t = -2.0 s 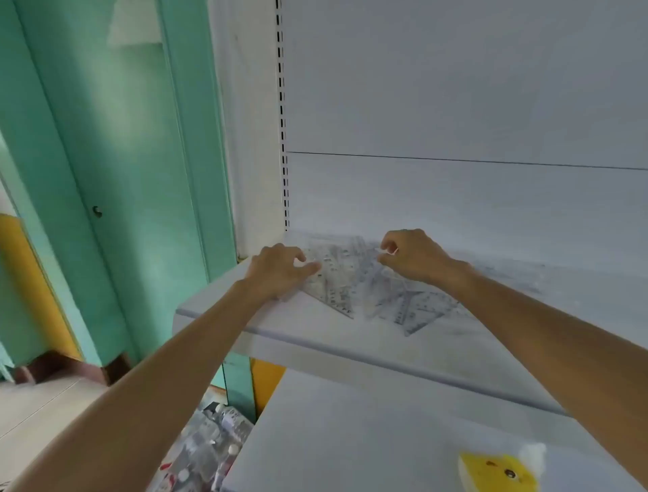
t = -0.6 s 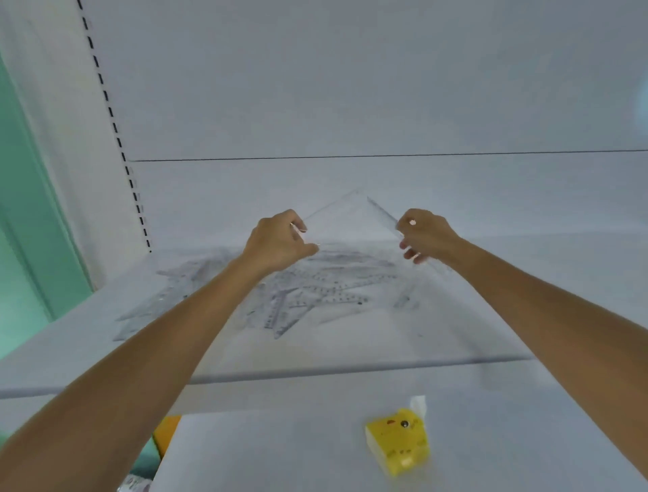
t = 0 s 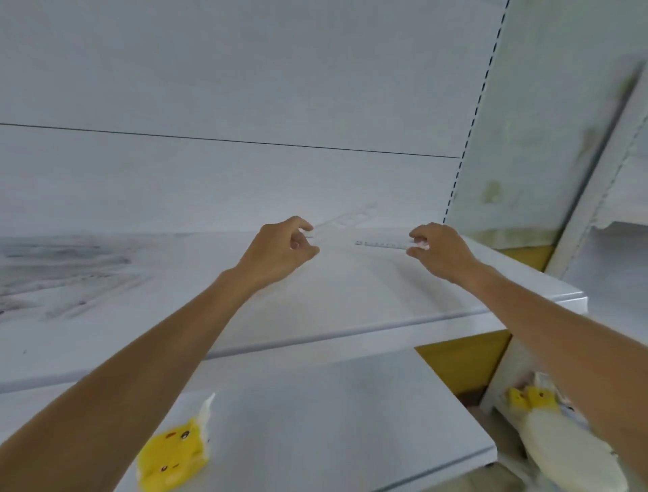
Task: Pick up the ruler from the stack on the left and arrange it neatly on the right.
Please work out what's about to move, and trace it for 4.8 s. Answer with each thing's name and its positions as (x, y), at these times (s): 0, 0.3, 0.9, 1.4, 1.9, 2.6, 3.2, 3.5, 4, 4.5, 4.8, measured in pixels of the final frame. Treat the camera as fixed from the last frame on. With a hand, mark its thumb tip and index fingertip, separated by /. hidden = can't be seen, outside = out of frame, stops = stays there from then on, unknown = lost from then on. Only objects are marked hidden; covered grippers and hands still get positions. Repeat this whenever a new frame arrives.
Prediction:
clear ruler with stencil shapes: (339, 220) (370, 222) (418, 220) (441, 226) (454, 227) (456, 247) stops
clear ruler with fine markings: (388, 244) (418, 250) (438, 244) (442, 248) (484, 246) hidden hidden hidden hidden hidden hidden
left hand: (317, 247)/(313, 230) (344, 242)/(340, 229) (396, 237)/(396, 228) (422, 240)/(419, 229) (439, 238)/(435, 228) (435, 249)/(434, 245) (432, 245)/(430, 246) (431, 244)/(427, 244) (429, 240)/(421, 233) (305, 239)/(300, 232) (6, 326)/(9, 300)
right hand: (408, 246)/(411, 234) (440, 250)/(436, 238) (456, 247)/(448, 238) (459, 245)/(448, 239) (492, 267)/(477, 261) (494, 266)/(478, 264) (493, 266)/(478, 263) (493, 265)/(478, 263) (492, 267)/(480, 265) (368, 229)/(356, 214) (142, 266)/(127, 241)

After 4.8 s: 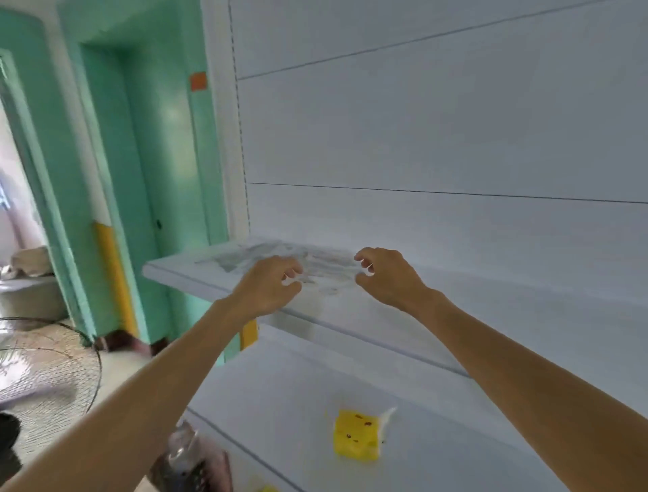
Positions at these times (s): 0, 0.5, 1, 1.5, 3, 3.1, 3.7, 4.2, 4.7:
clear ruler with faint markings: hidden hidden hidden (218, 247) (515, 279) (524, 285) (498, 264) (518, 284) outside
clear ruler with dark dot: hidden hidden hidden (270, 253) (605, 334) (617, 333) (555, 327) stops
left hand: (298, 283)/(302, 272) (211, 278)/(218, 270) (213, 255)/(214, 249) (219, 251)/(222, 250) (469, 289)/(469, 275) (479, 295)/(477, 280) (462, 277)/(460, 268) (477, 291)/(475, 278) outside
right hand: (357, 272)/(355, 256) (265, 264)/(268, 251) (275, 241)/(283, 237) (276, 250)/(280, 253) (603, 338)/(630, 322) (615, 338)/(641, 321) (557, 324)/(558, 313) (569, 322)/(565, 301) outside

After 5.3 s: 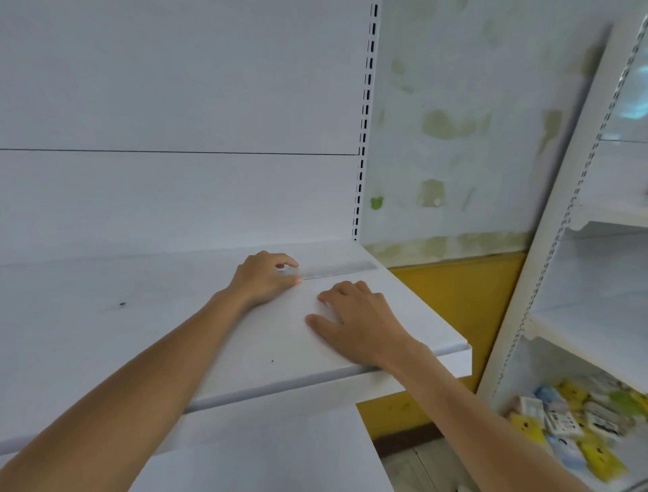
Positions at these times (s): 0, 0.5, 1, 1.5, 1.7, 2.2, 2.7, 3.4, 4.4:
left hand: (301, 278)/(298, 266) (301, 266)/(290, 248) (33, 324)/(39, 312) unknown
right hand: (307, 310)/(316, 292) (309, 309)/(318, 295) (110, 302)/(124, 280) outside outside outside outside outside outside

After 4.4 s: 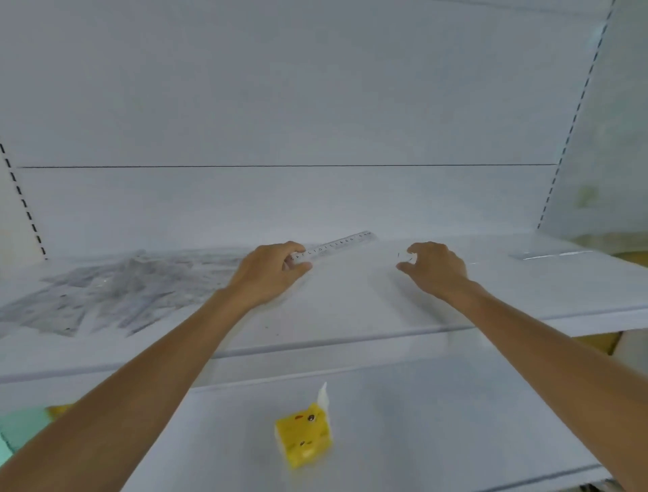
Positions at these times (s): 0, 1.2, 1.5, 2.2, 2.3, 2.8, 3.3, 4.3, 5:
clear ruler with black numbers: (332, 246) (532, 227) (507, 228) (510, 237) (511, 234) (556, 217) (547, 245) (549, 251) (550, 252)
plain clear plastic ruler: (403, 256) (622, 243) (573, 236) (561, 251) (561, 251) (623, 245) (623, 245) hidden hidden
left hand: (311, 262)/(305, 250) (519, 239)/(514, 222) (502, 239)/(493, 227) (507, 250)/(499, 240) (509, 248)/(500, 237) (549, 230)/(552, 223) (544, 249)/(543, 240) (542, 254)/(533, 247) (444, 271)/(431, 259)
right hand: (400, 259)/(408, 253) (628, 253)/(633, 240) (571, 248)/(563, 233) (563, 258)/(549, 250) (563, 258)/(551, 251) (610, 270)/(585, 265) (611, 270)/(587, 261) (609, 272)/(585, 263) (495, 242)/(475, 235)

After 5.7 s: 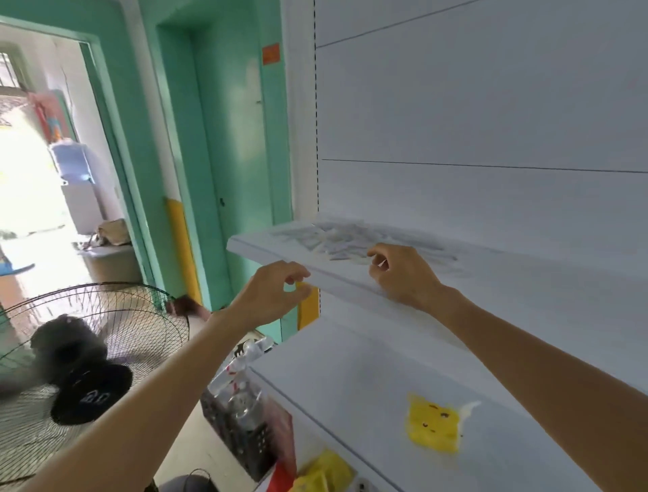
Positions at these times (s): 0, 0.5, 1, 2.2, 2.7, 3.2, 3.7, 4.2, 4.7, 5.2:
clear ruler with wavy edge: hidden hidden hidden (306, 215) (459, 244) outside outside outside outside outside
clear ruler with bold scale: hidden hidden hidden (384, 228) (572, 287) outside outside outside outside outside
left hand: (308, 287)/(309, 276) (299, 238)/(300, 233) (300, 234)/(286, 234) (307, 227)/(306, 215) (437, 245)/(440, 238) outside outside outside outside outside
right hand: (371, 264)/(366, 253) (366, 220)/(366, 213) (362, 236)/(372, 238) (385, 241)/(398, 235) (583, 305)/(616, 299) outside outside outside outside outside

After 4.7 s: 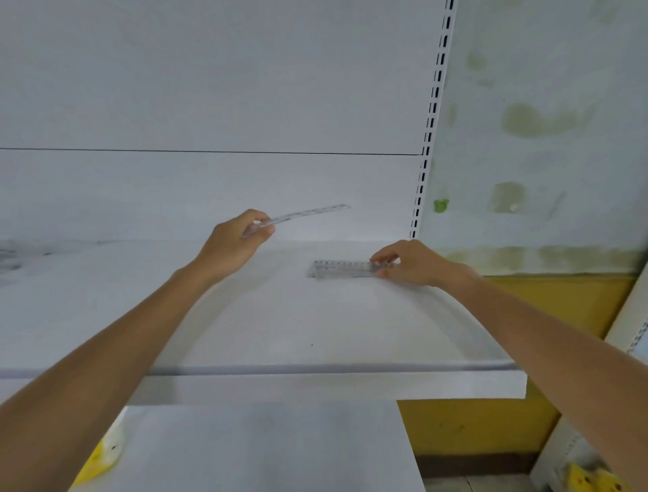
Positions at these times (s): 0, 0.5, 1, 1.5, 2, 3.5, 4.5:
clear ruler with wavy edge: (299, 215) (349, 218) (389, 246) (392, 266) (385, 270) hidden hidden
left hand: (269, 225)/(270, 222) (312, 227)/(313, 217) (357, 250)/(359, 241) (359, 262)/(359, 254) (339, 260)/(340, 262) outside outside
right hand: (377, 271)/(369, 260) (376, 272)/(365, 244) (368, 307)/(357, 290) (368, 307)/(358, 291) (364, 301)/(358, 288) outside outside

